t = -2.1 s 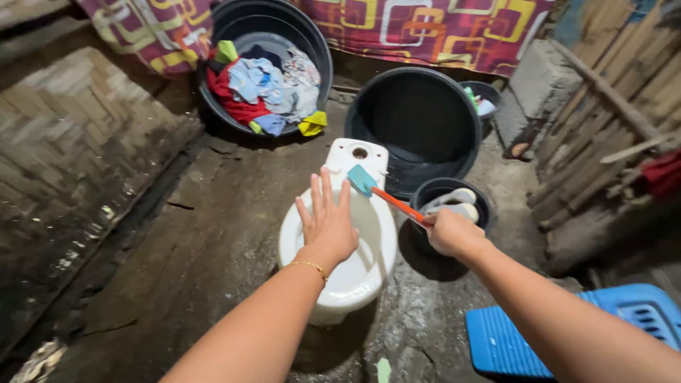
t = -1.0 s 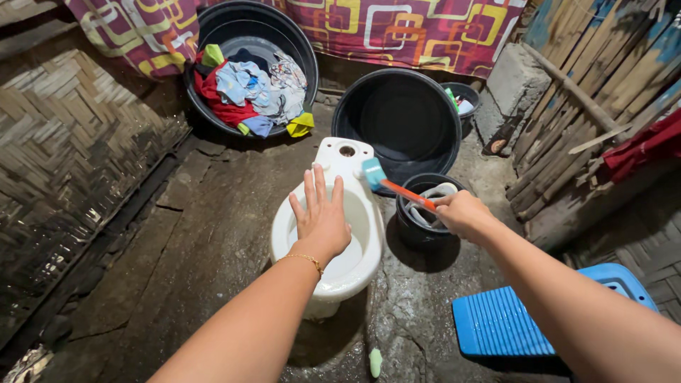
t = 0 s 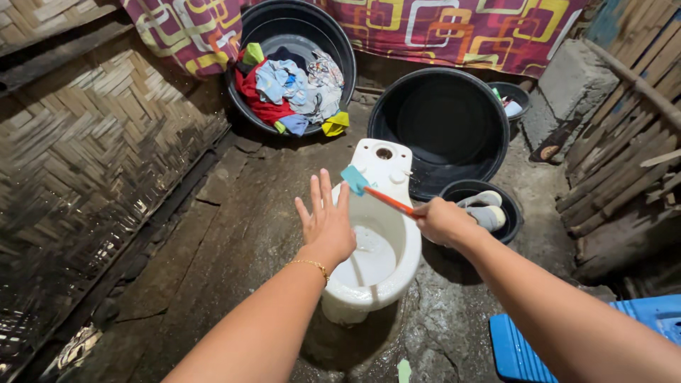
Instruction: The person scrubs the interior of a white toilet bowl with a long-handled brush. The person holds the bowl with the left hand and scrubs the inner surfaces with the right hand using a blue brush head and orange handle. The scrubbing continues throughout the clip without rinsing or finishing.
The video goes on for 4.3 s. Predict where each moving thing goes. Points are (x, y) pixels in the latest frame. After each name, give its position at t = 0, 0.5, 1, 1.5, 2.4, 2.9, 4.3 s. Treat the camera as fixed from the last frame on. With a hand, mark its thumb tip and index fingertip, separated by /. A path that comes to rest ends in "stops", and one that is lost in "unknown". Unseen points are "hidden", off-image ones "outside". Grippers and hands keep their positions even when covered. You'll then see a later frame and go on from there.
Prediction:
toilet brush with blue head and orange handle: (386, 199) (403, 195) (383, 216) (393, 215) (402, 207) (380, 215) (383, 252)
left hand: (353, 235)/(342, 183) (347, 233)/(337, 179) (351, 240)/(342, 185) (338, 248)/(333, 193) (324, 254)/(320, 196) (305, 254)/(301, 199) (334, 270)/(333, 215)
right hand: (420, 221)/(411, 212) (432, 217)/(426, 208) (409, 241)/(403, 233) (413, 244)/(409, 236) (420, 237)/(414, 237) (411, 247)/(410, 244) (415, 263)/(415, 268)

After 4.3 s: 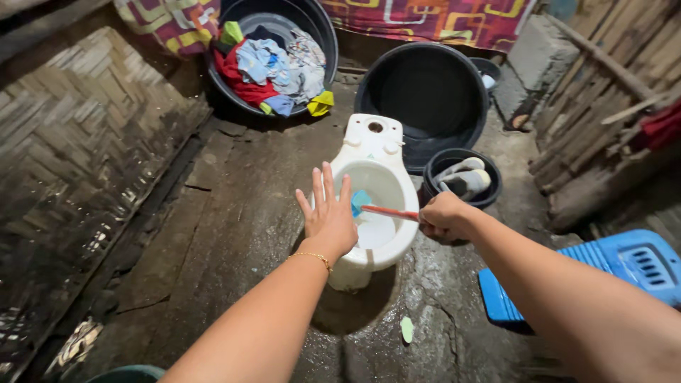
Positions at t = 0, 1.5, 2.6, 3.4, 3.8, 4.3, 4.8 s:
toilet brush with blue head and orange handle: (389, 212) (375, 210) (375, 242) (400, 225) (366, 222) (362, 206) (359, 215)
left hand: (349, 227)/(344, 176) (350, 221)/(341, 172) (337, 244)/(334, 193) (341, 231)/(345, 182) (319, 212)/(326, 167) (305, 205)/(314, 161) (310, 209)/(316, 165)
right hand: (420, 218)/(420, 224) (396, 212)/(387, 212) (417, 239)/(415, 239) (427, 234)/(430, 230) (374, 228)/(381, 243) (382, 216)/(381, 222) (376, 230)/(379, 231)

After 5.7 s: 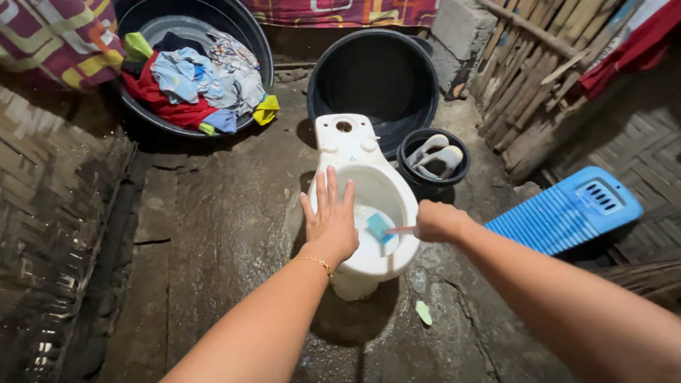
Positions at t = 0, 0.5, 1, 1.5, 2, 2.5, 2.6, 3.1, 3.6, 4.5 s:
toilet brush with blue head and orange handle: (400, 230) (396, 235) (413, 244) (436, 252) (411, 256) (364, 235) (361, 232) (387, 228) (373, 222) (435, 223)
left hand: (352, 233)/(348, 181) (349, 236)/(350, 188) (377, 257)/(369, 203) (402, 265)/(389, 209) (381, 271)/(366, 215) (338, 273)/(318, 218) (329, 277)/(304, 222) (350, 262)/(328, 209) (347, 264)/(324, 215) (408, 243)/(384, 195)
right hand: (412, 230)/(429, 222) (419, 234)/(431, 238) (444, 240)/(455, 242) (483, 249)/(475, 246) (440, 258)/(438, 263) (383, 240)/(384, 245) (377, 240)/(377, 244) (425, 226)/(416, 229) (394, 218)/(398, 221) (472, 203)/(471, 209)

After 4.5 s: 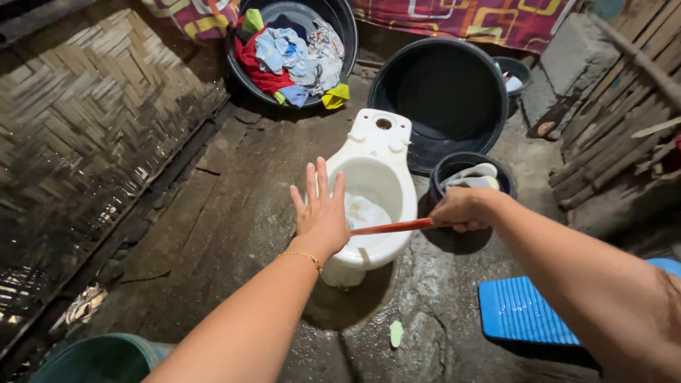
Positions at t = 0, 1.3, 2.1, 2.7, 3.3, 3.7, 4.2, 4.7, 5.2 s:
toilet brush with blue head and orange handle: (394, 227) (399, 233) (366, 197) (392, 210) (362, 214) (373, 222) (373, 233) (386, 243) (350, 241)
left hand: (345, 227)/(339, 174) (349, 234)/(339, 181) (300, 209)/(300, 161) (300, 212)/(301, 164) (305, 210)/(312, 163) (315, 218)/(322, 170) (323, 225)/(333, 176) (337, 230)/(345, 180) (319, 230)/(328, 179)
right hand: (437, 222)/(437, 229) (412, 233)/(426, 228) (387, 198)/(386, 200) (419, 209)/(432, 207) (392, 222)/(403, 222) (410, 226)/(422, 232) (390, 238)/(412, 245) (412, 255)/(426, 263) (353, 236)/(372, 233)

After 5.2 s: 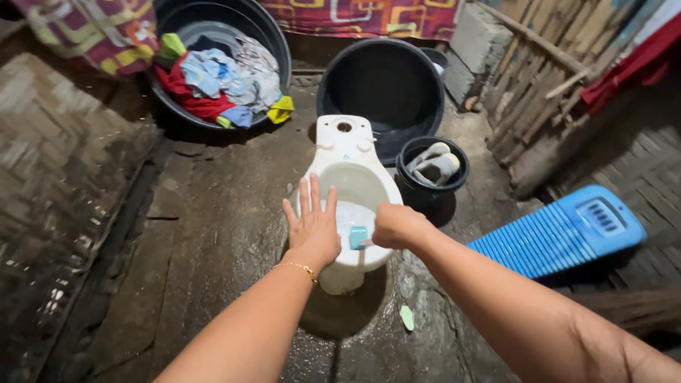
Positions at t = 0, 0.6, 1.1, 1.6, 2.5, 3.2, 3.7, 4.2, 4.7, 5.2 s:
toilet brush with blue head and orange handle: (368, 240) (361, 214) (357, 210) (361, 208) (353, 220) (338, 197) (380, 230) (402, 240) (406, 224) (378, 193)
left hand: (336, 239)/(331, 188) (299, 227)/(304, 179) (292, 221)/(298, 174) (298, 221)/(306, 175) (298, 221)/(303, 174) (292, 220)/(297, 174) (320, 226)/(326, 176) (362, 240)/(356, 187) (354, 242)/(348, 188) (324, 224)/(317, 175)
right hand: (372, 235)/(385, 227) (365, 223)/(367, 218) (356, 236)/(356, 234) (366, 224)/(370, 227) (361, 230)/(372, 237) (357, 206)/(358, 213) (401, 238)/(399, 234) (431, 245)/(427, 239) (435, 229)/(434, 224) (403, 204)/(401, 201)

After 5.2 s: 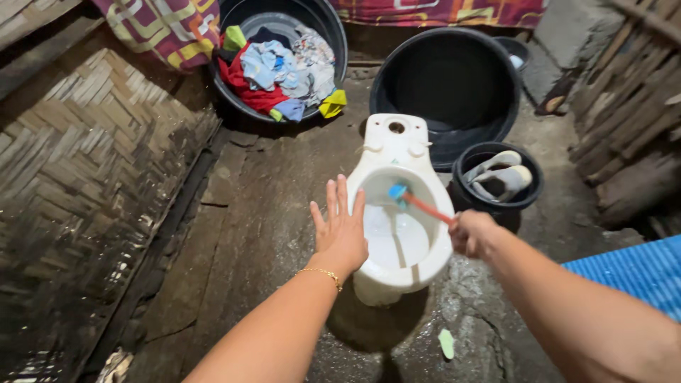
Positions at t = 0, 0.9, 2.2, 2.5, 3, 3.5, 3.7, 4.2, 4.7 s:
toilet brush with blue head and orange handle: (427, 209) (401, 230) (447, 259) (440, 265) (472, 251) (461, 262) (445, 268) (449, 257) (407, 234)
left hand: (361, 244)/(359, 191) (346, 242)/(342, 190) (407, 279)/(392, 223) (403, 290)/(387, 233) (414, 299)/(394, 241) (421, 296)/(403, 236) (422, 294)/(400, 238) (406, 292)/(392, 235) (360, 254)/(351, 199)
right hand: (455, 225)/(452, 221) (438, 240)/(434, 235) (498, 259)/(481, 254) (480, 267)/(472, 262) (504, 261)/(503, 245) (502, 272)/(485, 265) (490, 279)/(472, 268) (473, 258)/(478, 266) (432, 241)/(436, 248)

